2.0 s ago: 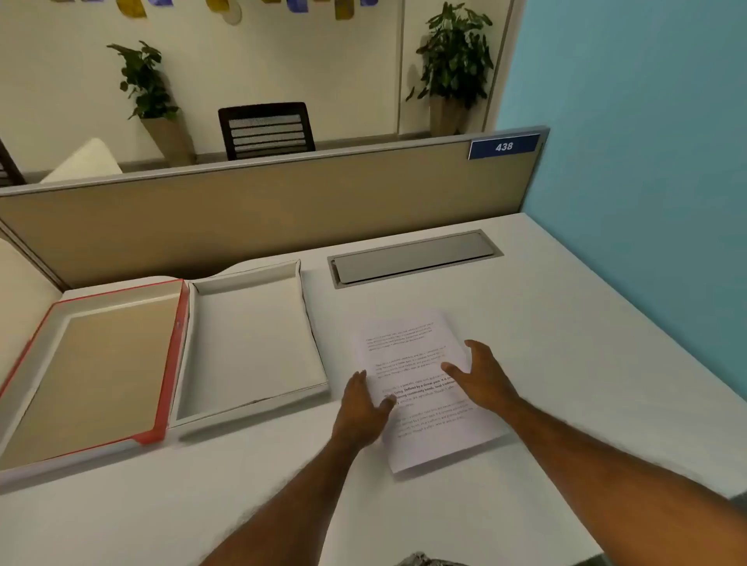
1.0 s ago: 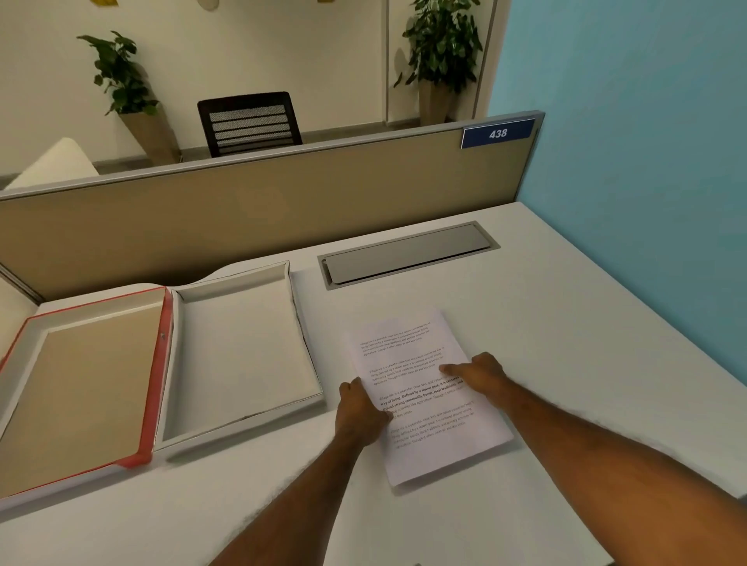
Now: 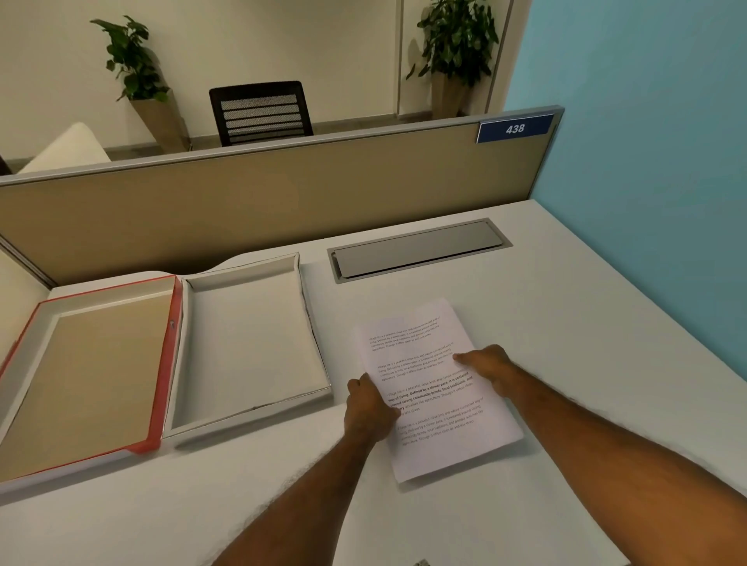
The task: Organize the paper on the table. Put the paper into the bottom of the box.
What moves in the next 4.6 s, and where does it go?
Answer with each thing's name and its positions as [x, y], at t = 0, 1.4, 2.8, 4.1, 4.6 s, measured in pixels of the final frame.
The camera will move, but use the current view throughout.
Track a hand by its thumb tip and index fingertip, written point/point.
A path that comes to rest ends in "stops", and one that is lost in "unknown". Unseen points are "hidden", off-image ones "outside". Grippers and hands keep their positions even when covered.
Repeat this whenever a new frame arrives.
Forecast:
stack of printed paper: [433, 386] [423, 315] [421, 333] [380, 294] [308, 326]
left hand: [400, 408]/[372, 381] [376, 315]/[355, 299] [361, 299]/[359, 297] [328, 315]/[322, 315] [257, 335]/[254, 343]
right hand: [454, 359]/[464, 361] [464, 322]/[468, 307] [488, 288]/[477, 281] [426, 299]/[430, 293] [348, 309]/[353, 309]

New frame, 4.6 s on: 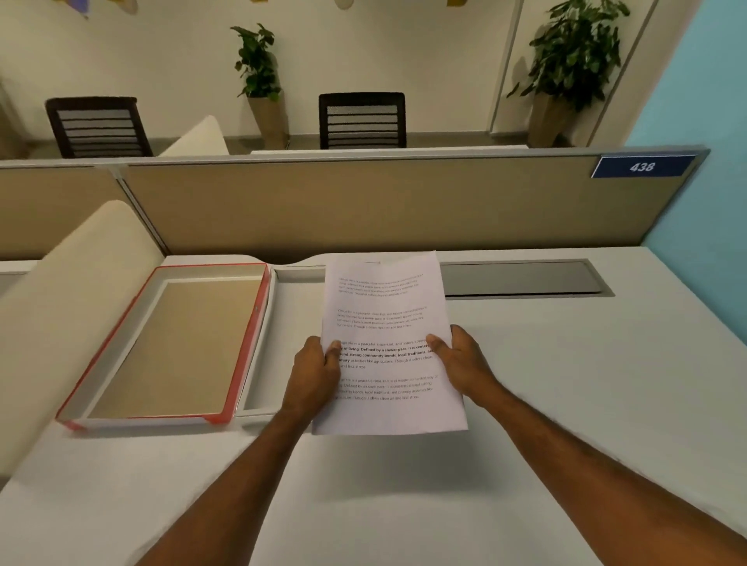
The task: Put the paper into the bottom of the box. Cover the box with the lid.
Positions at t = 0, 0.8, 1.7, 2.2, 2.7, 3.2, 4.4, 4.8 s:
stack of printed paper: [388, 343] [320, 323] [315, 326] [297, 341] stops
red-edged box lid: [175, 344] [175, 344] [175, 344] [175, 344] [175, 344] [185, 342] [138, 294] [173, 246]
left hand: [337, 340]/[332, 348] [285, 327]/[277, 338] [294, 340]/[270, 327] [241, 364]/[207, 353] [143, 397]/[92, 392] [128, 407]/[54, 407] [68, 323]/[27, 320] [150, 297]/[91, 271]
right hand: [430, 334]/[433, 334] [357, 322]/[365, 326] [344, 331]/[352, 322] [296, 365]/[312, 334] [215, 398]/[228, 358] [222, 413]/[217, 388] [180, 380]/[216, 349] [79, 199]/[123, 220]

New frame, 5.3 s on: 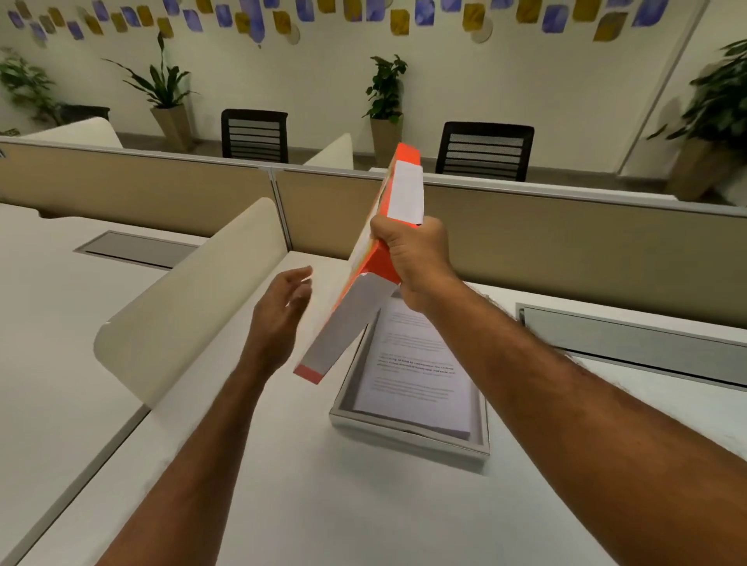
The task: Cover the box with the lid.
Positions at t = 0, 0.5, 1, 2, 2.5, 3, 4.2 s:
red-edged box lid: [364, 264] [383, 289] [414, 303] [417, 352] [417, 358] [417, 358] [417, 364]
left hand: [303, 285]/[306, 272] [296, 289]/[313, 291] [344, 268]/[336, 269] [361, 350]/[357, 359] [364, 387]/[348, 370] [373, 395]/[355, 360] [404, 341]/[394, 317]
right hand: [374, 226]/[398, 221] [463, 279]/[462, 276] [501, 310]/[490, 314] [476, 389]/[477, 371] [461, 405]/[486, 387] [455, 418]/[483, 387] [462, 358]/[479, 332]

